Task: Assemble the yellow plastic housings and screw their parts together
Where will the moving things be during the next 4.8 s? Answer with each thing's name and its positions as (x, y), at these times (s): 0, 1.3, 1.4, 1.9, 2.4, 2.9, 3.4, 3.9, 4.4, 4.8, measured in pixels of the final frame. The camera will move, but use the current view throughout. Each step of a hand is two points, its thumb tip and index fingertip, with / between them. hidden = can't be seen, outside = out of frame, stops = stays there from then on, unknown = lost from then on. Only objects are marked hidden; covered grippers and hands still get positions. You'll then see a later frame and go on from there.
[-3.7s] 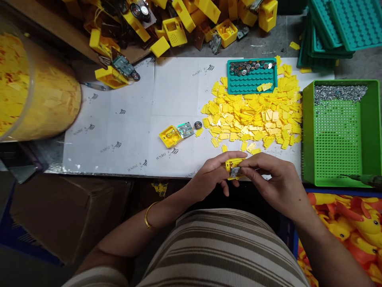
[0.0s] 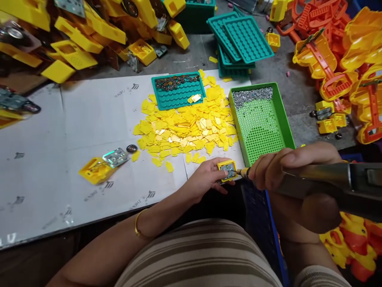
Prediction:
yellow plastic housing: (227, 171) (227, 174) (231, 180) (204, 171) (185, 188) (172, 181) (176, 178) (174, 179) (176, 180) (164, 165)
grey electric screwdriver: (325, 182) (324, 181) (327, 221) (334, 157) (310, 162) stops
small circuit board: (228, 171) (228, 174) (232, 179) hidden hidden hidden hidden hidden hidden hidden
left hand: (232, 174)/(233, 162) (233, 179)/(239, 173) (233, 183)/(239, 177) (200, 162)/(209, 159) (184, 200)/(199, 172) (170, 193)/(188, 166) (174, 190)/(191, 164) (174, 192)/(189, 165) (175, 192)/(191, 165) (166, 172)/(176, 150)
right hand: (319, 209)/(292, 165) (249, 211)/(237, 192) unknown

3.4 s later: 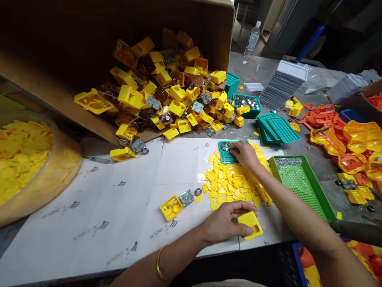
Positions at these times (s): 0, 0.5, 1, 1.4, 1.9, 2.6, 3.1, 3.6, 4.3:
yellow plastic housing: (250, 226) (250, 226) (250, 227) (244, 211) (228, 192) (238, 199) (237, 199) (236, 204) (240, 207)
button cell batteries: hidden hidden hidden (229, 150) (236, 187) (243, 195) (240, 196) (241, 200) (243, 205)
left hand: (258, 237)/(257, 214) (257, 238)/(257, 214) (257, 239)/(257, 214) (254, 219)/(248, 200) (229, 189)/(230, 181) (240, 196)/(239, 187) (235, 196)/(237, 189) (240, 200)/(237, 194) (241, 204)/(241, 197)
right hand: (232, 151)/(229, 151) (229, 149)/(229, 149) (227, 149)/(226, 150) (229, 152)/(228, 153) (240, 187)/(238, 188) (247, 195)/(243, 196) (254, 189)/(253, 188) (258, 202)/(249, 193) (253, 202)/(251, 194)

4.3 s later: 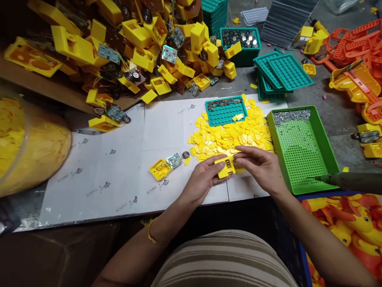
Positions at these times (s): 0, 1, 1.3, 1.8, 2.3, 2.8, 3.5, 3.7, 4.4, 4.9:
yellow plastic housing: (225, 167) (227, 172) (228, 174) (223, 170) (223, 181) (226, 174) (230, 171) (229, 172) (237, 172) (262, 180)
grey electric screwdriver: (356, 181) (356, 181) (356, 181) (356, 181) (356, 181) (356, 181) (356, 181) (356, 181) (356, 181) outside
yellow battery cover: hidden hidden hidden hidden hidden (250, 139) (235, 165) (231, 169) (239, 168) (263, 175)
button cell batteries: (228, 164) (233, 172) (234, 174) (225, 166) (220, 177) (223, 170) (227, 167) hidden hidden hidden
left hand: (225, 164)/(227, 157) (234, 174)/(233, 162) (233, 174)/(234, 163) (222, 168)/(225, 159) (226, 183)/(221, 168) (229, 173)/(226, 163) (225, 165)/(230, 160) (227, 166)/(230, 160) (236, 167)/(236, 163) (272, 177)/(263, 173)
right hand: (236, 160)/(235, 152) (231, 177)/(236, 173) (230, 178)/(228, 165) (230, 177)/(226, 164) (237, 148)/(232, 145) (249, 141)/(247, 140) (238, 169)/(240, 166) (235, 172)/(237, 170) unknown

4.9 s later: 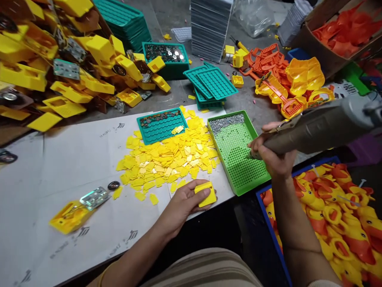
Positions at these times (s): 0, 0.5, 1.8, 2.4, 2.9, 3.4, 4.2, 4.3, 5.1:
yellow plastic housing: (70, 217) (70, 217) (70, 217) (70, 217) (70, 217) (70, 217) (79, 222) (71, 226) (90, 234)
grey electric screwdriver: (319, 130) (297, 128) (291, 177) (280, 178) (272, 179) (264, 180) stops
small circuit board: (95, 198) (95, 198) (95, 198) (95, 198) (95, 198) (95, 198) (98, 201) (91, 205) (83, 214)
small round speaker: (113, 186) (113, 186) (113, 186) (113, 186) (113, 186) (113, 186) (124, 194) (127, 198) (102, 226)
right hand: (258, 146)/(265, 132) (247, 134)/(249, 127) (236, 195)/(234, 175) unknown

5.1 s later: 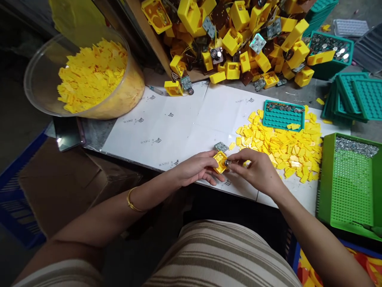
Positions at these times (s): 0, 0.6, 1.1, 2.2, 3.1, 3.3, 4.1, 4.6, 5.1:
yellow plastic housing: (220, 162) (223, 169) (225, 169) (231, 172) (233, 182) (232, 182) (237, 184) stops
small circuit board: (221, 147) (229, 152) (231, 152) hidden hidden hidden (233, 195) stops
small round speaker: (227, 163) (229, 167) (230, 171) (235, 172) (237, 182) (237, 184) (241, 187) hidden hidden
left hand: (222, 167)/(227, 159) (224, 175)/(235, 163) (236, 175)/(233, 167) (229, 179)/(238, 167) (231, 187)/(240, 175) (230, 188)/(243, 177) (238, 185)/(246, 181) (236, 184)/(250, 184) (236, 180)/(249, 181)
right hand: (230, 165)/(227, 161) (233, 171)/(229, 171) (252, 159)/(248, 150) (240, 190)/(235, 188) (247, 199)/(234, 191) (246, 202)/(232, 190) (247, 205)/(237, 193) (245, 203)/(237, 197) (246, 199)/(239, 199)

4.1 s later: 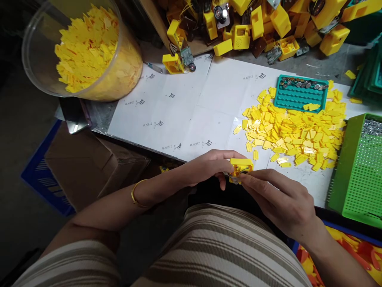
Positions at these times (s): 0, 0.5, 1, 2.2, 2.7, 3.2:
yellow plastic housing: (241, 169) (241, 170) (242, 169) (248, 161) (264, 163) (296, 168)
small circuit board: (235, 179) (236, 181) (238, 180) (249, 166) (268, 164) (296, 169)
left hand: (241, 169)/(250, 166) (239, 169)/(254, 169) (239, 164)/(253, 166) (255, 159)/(257, 154) (273, 165)/(270, 154) (311, 173)/(295, 164)
right hand: (250, 190)/(240, 177) (248, 188)/(239, 182) (249, 184)/(242, 183) (257, 163)/(253, 159) (277, 174)/(274, 163) outside

